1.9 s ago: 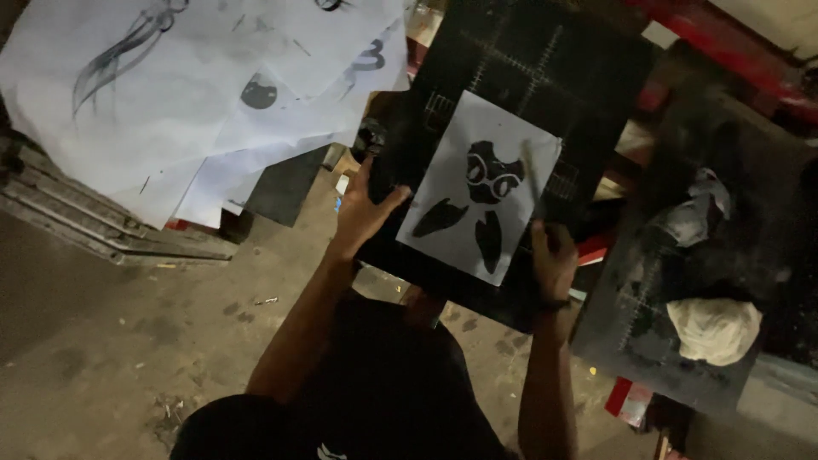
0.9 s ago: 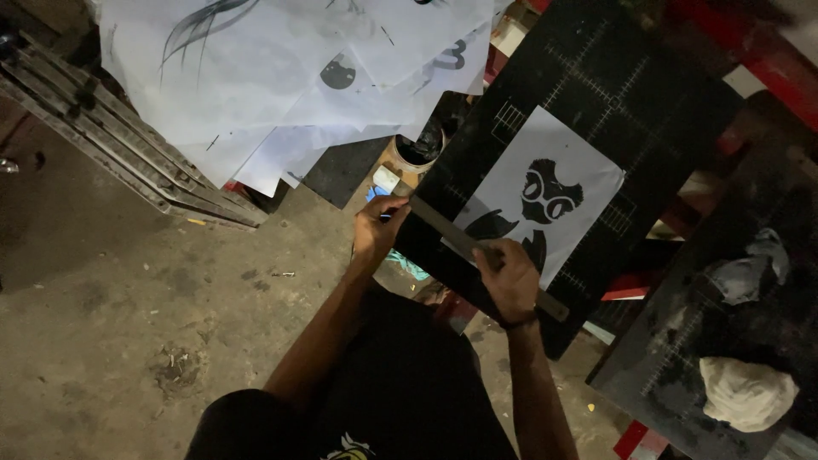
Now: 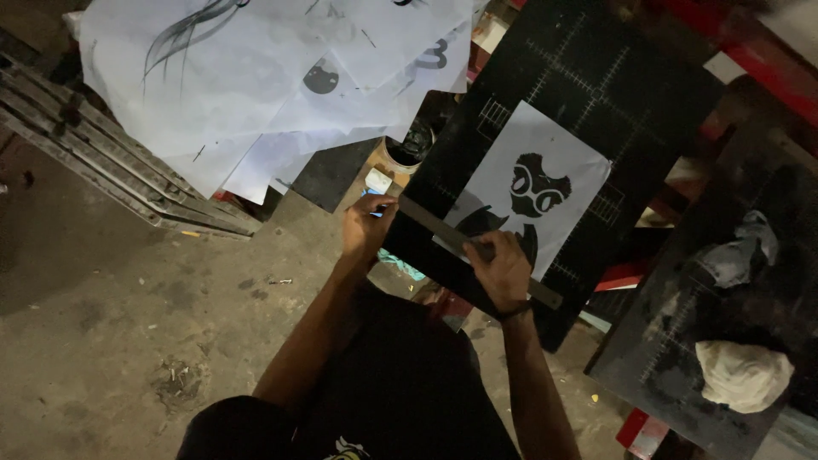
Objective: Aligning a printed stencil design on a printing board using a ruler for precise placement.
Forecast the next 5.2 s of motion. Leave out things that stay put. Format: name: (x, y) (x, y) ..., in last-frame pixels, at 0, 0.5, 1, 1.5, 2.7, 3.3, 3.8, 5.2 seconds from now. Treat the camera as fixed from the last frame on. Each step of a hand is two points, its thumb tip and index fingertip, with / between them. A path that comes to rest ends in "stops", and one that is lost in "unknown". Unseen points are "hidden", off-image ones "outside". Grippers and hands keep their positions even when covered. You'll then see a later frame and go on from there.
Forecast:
steel ruler: (476, 247) (475, 248) (476, 252) (476, 256) (473, 257) (475, 257) (543, 279) (576, 326)
left hand: (395, 205)/(394, 200) (397, 204)/(397, 200) (396, 202)/(395, 199) (391, 208)/(391, 204) (389, 209)/(389, 206) (389, 209)/(390, 204) (399, 225)/(389, 213) (448, 244)/(448, 248)
right hand: (464, 245)/(483, 241) (463, 244)/(482, 243) (465, 244)/(479, 242) (462, 250)/(479, 250) (460, 249)/(476, 250) (463, 249)/(477, 250) (558, 286)/(568, 288) (593, 329)/(600, 328)

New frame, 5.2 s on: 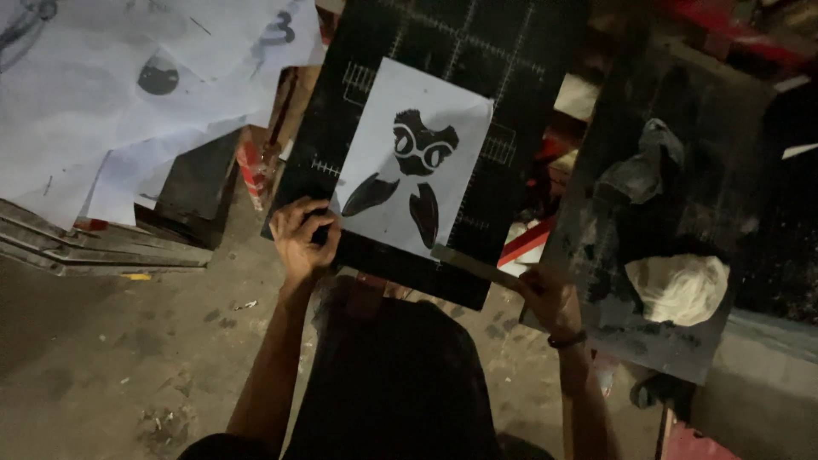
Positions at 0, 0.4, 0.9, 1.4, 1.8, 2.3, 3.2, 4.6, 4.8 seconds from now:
steel ruler: (496, 276) (495, 276) (499, 277) (500, 277) (499, 276) (500, 276) (498, 276) (356, 224) (354, 225)
left hand: (335, 219)/(334, 224) (334, 218)/(334, 222) (335, 221)/(336, 224) (334, 218)/(334, 224) (335, 218)/(334, 223) (335, 218)/(334, 222) (333, 219)/(333, 223) (272, 198)/(268, 188) (276, 198)/(272, 188)
right hand: (511, 275)/(520, 273) (503, 276)/(517, 275) (509, 274)/(520, 280) (504, 276)/(518, 276) (508, 274)/(520, 275) (509, 275)/(520, 271) (510, 276)/(520, 274) (359, 221)/(374, 218) (353, 223)/(370, 221)

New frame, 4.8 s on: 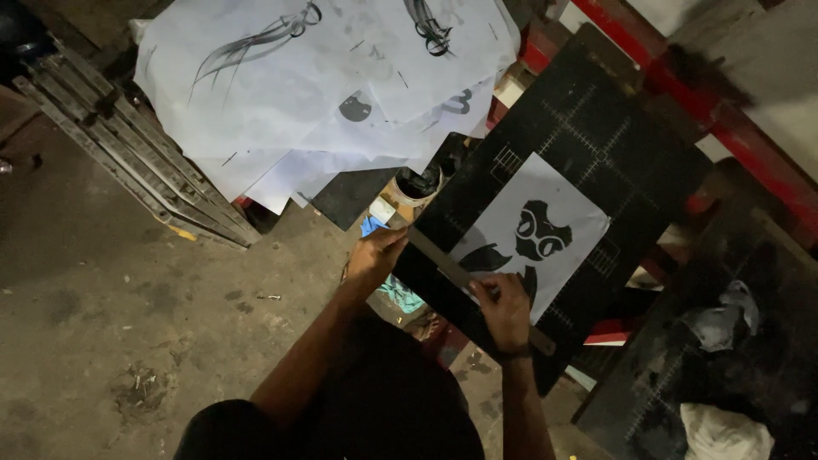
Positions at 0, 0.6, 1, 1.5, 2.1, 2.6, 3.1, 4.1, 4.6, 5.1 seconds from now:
steel ruler: (470, 285) (479, 287) (473, 298) (474, 297) (474, 297) (474, 296) (474, 297) (474, 296) (474, 296) (498, 284)
right hand: (469, 283)/(484, 287) (471, 279)/(486, 282) (463, 288)/(476, 292) (461, 290)/(476, 292) (462, 290)/(477, 293) (463, 291)/(478, 294) (465, 288)/(480, 290) (462, 288)/(478, 287) (463, 291)/(478, 291) (490, 304)/(509, 290)

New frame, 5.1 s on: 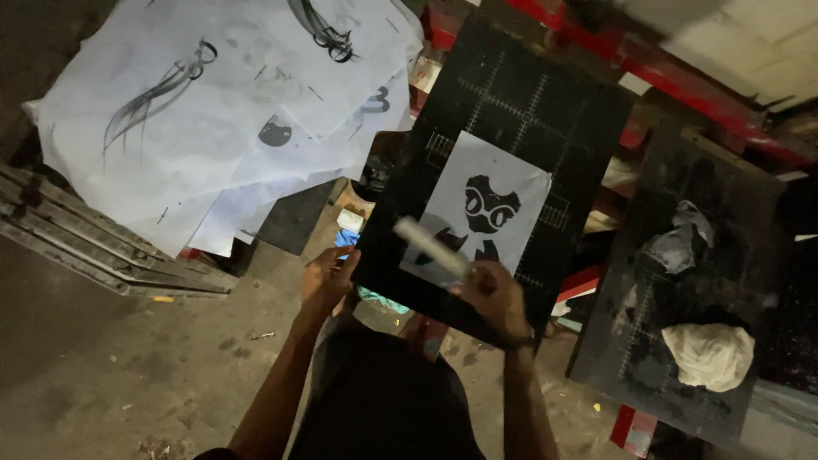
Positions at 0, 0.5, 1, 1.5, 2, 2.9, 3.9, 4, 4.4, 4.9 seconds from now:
steel ruler: (458, 266) (530, 237) (530, 235) (530, 235) (529, 234) (563, 257) (464, 347) stops
left hand: (358, 256)/(350, 247) (413, 234)/(369, 201) (416, 238)/(370, 197) (416, 237)/(372, 201) (416, 236)/(371, 199) (414, 237)/(369, 198) (465, 295)/(481, 302) stops
right hand: (454, 288)/(470, 269) (512, 267)/(529, 276) (510, 265)/(530, 278) (509, 265)/(529, 280) (508, 266)/(529, 277) (539, 273)/(543, 281) (447, 373)/(446, 376) (445, 373)/(446, 372) (450, 376)/(448, 375) (451, 379)/(449, 379)

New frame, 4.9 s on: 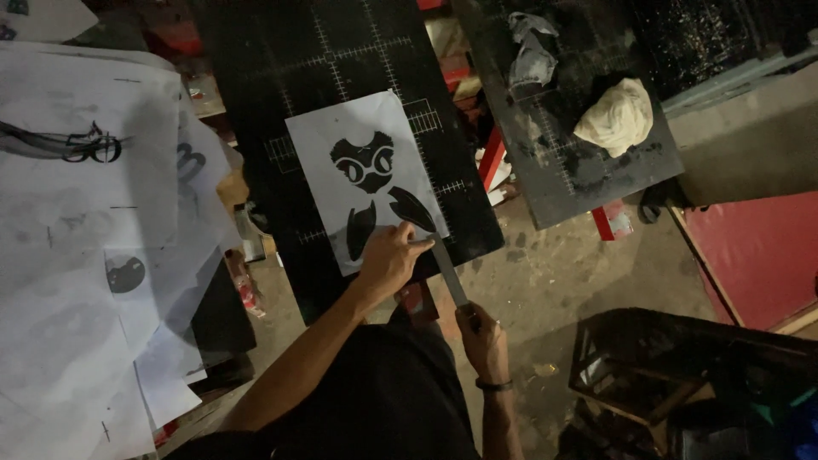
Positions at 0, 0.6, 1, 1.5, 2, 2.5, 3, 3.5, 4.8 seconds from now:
steel ruler: (454, 282) (454, 283) (454, 283) (454, 287) (454, 285) (453, 285) (451, 285) (407, 299) (372, 315)
left hand: (418, 245)/(432, 240) (418, 248)/(432, 238) (416, 248)/(430, 243) (415, 251)/(430, 243) (415, 252)/(432, 241) (415, 254)/(433, 240) (419, 252)/(427, 237) (395, 218)/(399, 207) (349, 265)/(346, 256)
right hand: (460, 314)/(459, 314) (460, 312)/(458, 315) (457, 310)/(461, 313) (459, 311)/(461, 314) (458, 311)/(461, 312) (456, 311)/(458, 313) (455, 313)/(459, 318) (423, 336)/(420, 338) (372, 342)/(381, 340)

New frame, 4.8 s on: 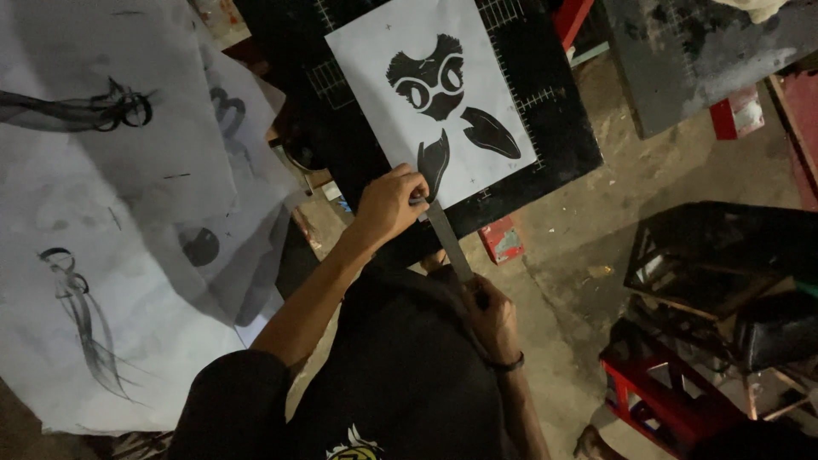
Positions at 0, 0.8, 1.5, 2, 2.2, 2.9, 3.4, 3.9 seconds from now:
steel ruler: (456, 258) (454, 255) (517, 229) (542, 211) stops
right hand: (461, 287)/(468, 283) (460, 289)/(471, 277) (522, 266)/(521, 263) (547, 239)/(551, 233) (550, 242)/(551, 239) stops

